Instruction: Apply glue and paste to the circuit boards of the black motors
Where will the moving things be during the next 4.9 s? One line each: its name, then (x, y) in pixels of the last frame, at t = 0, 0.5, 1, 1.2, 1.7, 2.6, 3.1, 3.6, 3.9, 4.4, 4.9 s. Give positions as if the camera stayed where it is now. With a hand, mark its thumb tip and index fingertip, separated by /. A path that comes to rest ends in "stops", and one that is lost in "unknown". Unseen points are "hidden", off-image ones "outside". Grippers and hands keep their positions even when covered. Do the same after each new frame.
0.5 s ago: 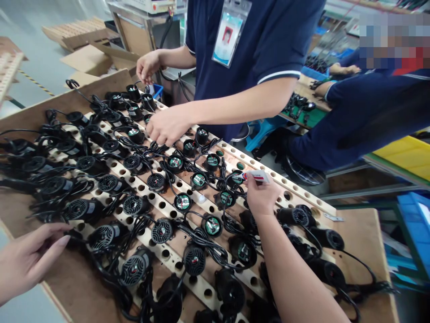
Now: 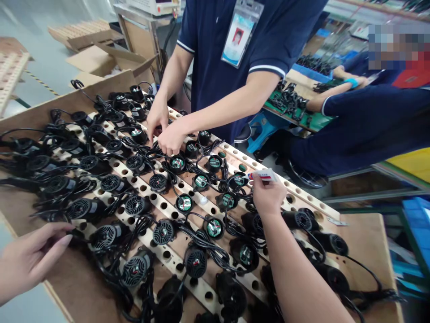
white and red glue tube: (263, 178) (262, 177) (298, 196) (302, 213) (259, 207) (291, 226) (276, 235) (260, 221) (247, 205) (243, 200) (242, 201)
right hand: (254, 173)/(255, 178) (253, 173)/(254, 176) (279, 184)/(275, 191) (284, 201)/(280, 204) (250, 202)/(247, 204) (271, 212)/(265, 217) (256, 220)/(256, 223) (245, 212)/(246, 215) (236, 199)/(238, 201) (234, 195)/(236, 198) (235, 196)/(235, 197)

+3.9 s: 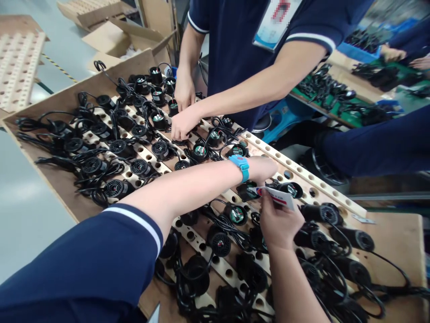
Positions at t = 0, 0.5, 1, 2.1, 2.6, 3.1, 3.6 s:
left hand: (261, 185)/(262, 179) (261, 183)/(262, 179) (261, 184)/(262, 179) (263, 187)/(264, 178) (263, 191)/(263, 178) (263, 191)/(261, 180) (204, 163)/(205, 162)

